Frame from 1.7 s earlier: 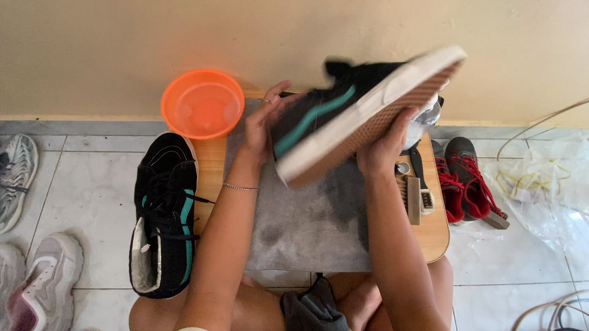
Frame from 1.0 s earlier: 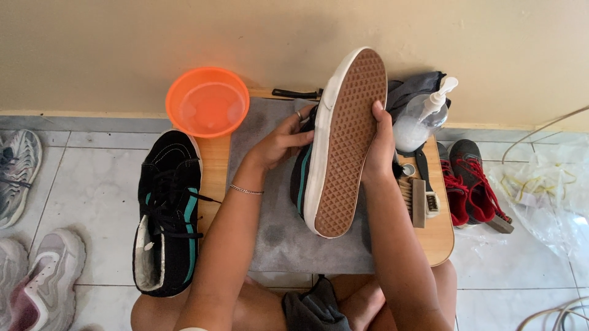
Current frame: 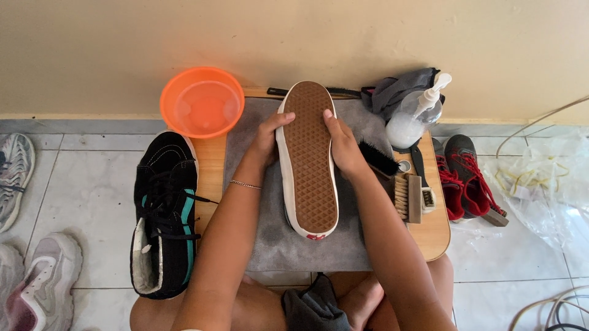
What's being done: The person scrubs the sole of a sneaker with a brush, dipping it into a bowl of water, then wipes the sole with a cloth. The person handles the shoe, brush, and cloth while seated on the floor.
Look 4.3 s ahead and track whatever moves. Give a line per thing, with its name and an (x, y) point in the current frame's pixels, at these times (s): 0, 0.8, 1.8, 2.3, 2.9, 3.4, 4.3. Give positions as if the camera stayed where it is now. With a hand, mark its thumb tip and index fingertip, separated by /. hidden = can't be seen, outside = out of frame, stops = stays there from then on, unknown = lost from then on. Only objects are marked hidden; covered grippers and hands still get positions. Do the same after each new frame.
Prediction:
black sneaker with teal stripe and brown waffle sole: (308, 159) (299, 155) (304, 153) (305, 153) (310, 154) (304, 152) (305, 202)
wooden block brush with black bristles: (378, 160) (378, 160) (345, 143) (350, 149) (345, 134) (352, 133) (356, 132)
left hand: (295, 106)/(308, 105) (273, 90)/(293, 87) (274, 84)/(304, 86) (270, 84)/(307, 87) (277, 88)/(299, 91) (282, 92)/(297, 92) (276, 160)/(289, 148)
right hand: (322, 107)/(322, 112) (368, 102)/(361, 107) (356, 140)/(363, 119) (352, 176)/(354, 140) (336, 141)/(366, 122) (339, 135)/(367, 125) (340, 133)/(367, 124)

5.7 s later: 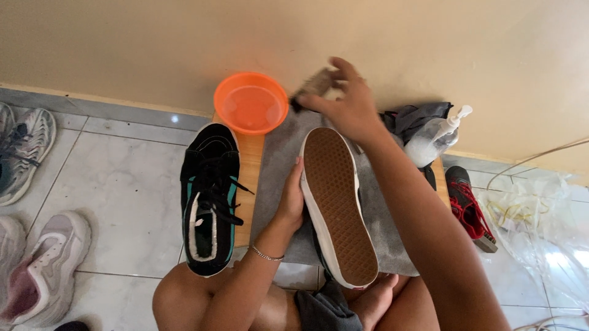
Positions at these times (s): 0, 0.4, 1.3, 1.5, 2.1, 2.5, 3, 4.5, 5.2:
black sneaker with teal stripe and brown waffle sole: (337, 206) (333, 222) (338, 216) (339, 210) (338, 210) (335, 210) (334, 211) (333, 211) (329, 208)
wooden block brush with black bristles: (313, 89) (251, 104) (257, 85) (270, 70) (330, 202) (322, 180) (333, 119) (338, 187) (319, 208)
left hand: (298, 159)/(319, 152) (304, 158)/(316, 149) (304, 162)/(321, 152) (302, 163)/(317, 155) (306, 159)/(314, 149) (305, 156)/(307, 150) (297, 160)/(318, 160) (299, 160)/(322, 157) (294, 156)/(315, 157)
right hand: (301, 99)/(328, 60) (234, 108)/(258, 89) (241, 94)/(259, 80) (259, 78)/(272, 52) (328, 223)/(318, 163) (319, 212)/(312, 148) (317, 138)/(337, 98) (326, 212)/(337, 160) (307, 237)/(315, 177)

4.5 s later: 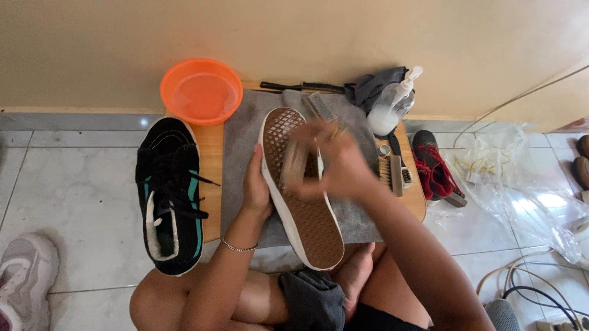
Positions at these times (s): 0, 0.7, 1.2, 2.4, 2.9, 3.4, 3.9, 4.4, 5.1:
wooden block brush with black bristles: (295, 164) (280, 187) (268, 134) (284, 110) (269, 119) (273, 102) (271, 145) (291, 171) (289, 192)
left hand: (257, 143)/(282, 137) (252, 140)/(276, 138) (256, 149)/(274, 146) (260, 148)/(277, 141) (256, 143)/(280, 141) (254, 148)/(275, 144) (254, 144)/(269, 134) (251, 146)/(273, 138) (254, 143)/(275, 135)
right hand: (287, 190)/(291, 136) (272, 218)/(272, 157) (259, 157)/(264, 108) (271, 125)/(285, 81) (254, 135)/(270, 90) (259, 118)/(274, 75) (258, 167)/(262, 118) (287, 197)/(286, 144) (286, 224)/(279, 162)

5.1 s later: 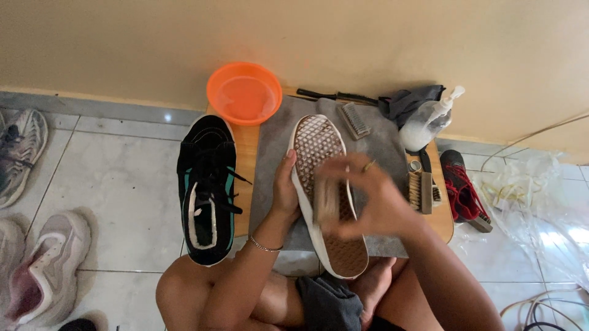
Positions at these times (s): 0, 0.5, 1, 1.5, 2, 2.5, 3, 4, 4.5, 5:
black sneaker with teal stripe and brown waffle sole: (327, 195) (329, 201) (327, 209) (331, 207) (330, 199) stops
wooden block brush with black bristles: (327, 200) (259, 98) (241, 105) (242, 21) (286, 59) (342, 195) (352, 164) (337, 198) (331, 121) (312, 196)
left hand: (290, 149)/(310, 143) (291, 153)/(307, 148) (299, 152)/(314, 149) (296, 153)/(310, 152) (294, 154)/(307, 145) (297, 155)/(308, 151) (291, 155)/(301, 151) (293, 150)/(306, 149) (292, 147)/(313, 146) (289, 152)/(308, 151)
right hand: (321, 231)/(319, 170) (237, 105)/(265, 74) (228, 104)/(256, 90) (231, 25)/(253, 0) (276, 66)/(290, 34) (338, 224)/(336, 171) (343, 187)/(355, 143) (330, 225)/(335, 172) (314, 138)/(334, 100) (297, 229)/(303, 174)

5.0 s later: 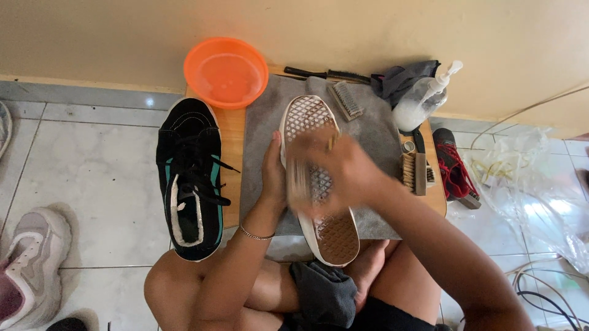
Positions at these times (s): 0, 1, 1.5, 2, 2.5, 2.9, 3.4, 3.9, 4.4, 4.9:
wooden block brush with black bristles: (299, 181) (323, 186) (318, 123) (301, 173) (323, 175) (341, 154) (339, 172) (347, 219) (347, 224) (339, 182)
right hand: (284, 216)/(289, 158) (312, 216)/(323, 164) (306, 142)/(319, 99) (292, 201)/(294, 144) (310, 205)/(322, 153) (332, 185)/(337, 132) (338, 194)/(336, 144) (346, 243)/(336, 198) (342, 253)/(341, 201) (328, 206)/(342, 158)

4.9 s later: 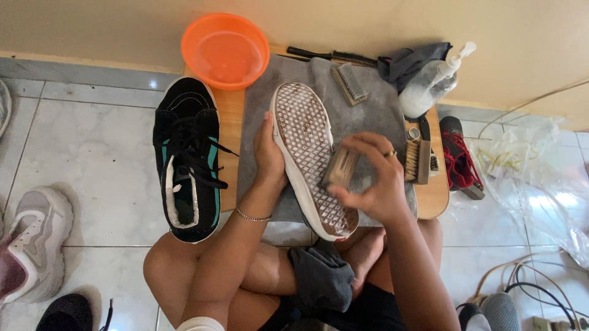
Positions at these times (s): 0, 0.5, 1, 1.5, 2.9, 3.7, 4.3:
black sneaker with teal stripe and brown waffle sole: (310, 161) (309, 161) (308, 163) (308, 161) (310, 166) (318, 166) (322, 167)
wooden block brush with black bristles: (341, 168) (327, 188) (346, 233) (351, 239) (348, 193) (329, 97) (300, 84)
left hand: (267, 111)/(285, 117) (265, 111)/(283, 116) (264, 116)/(284, 114) (262, 115)/(283, 112) (265, 115)/(282, 120) (272, 118)/(290, 118) (278, 123)/(294, 117)
right hand: (328, 192)/(344, 144) (319, 225)/(325, 164) (348, 267)/(344, 216) (350, 284)/(351, 234) (352, 231)/(372, 195) (324, 121)/(346, 94) (288, 106)/(315, 67)

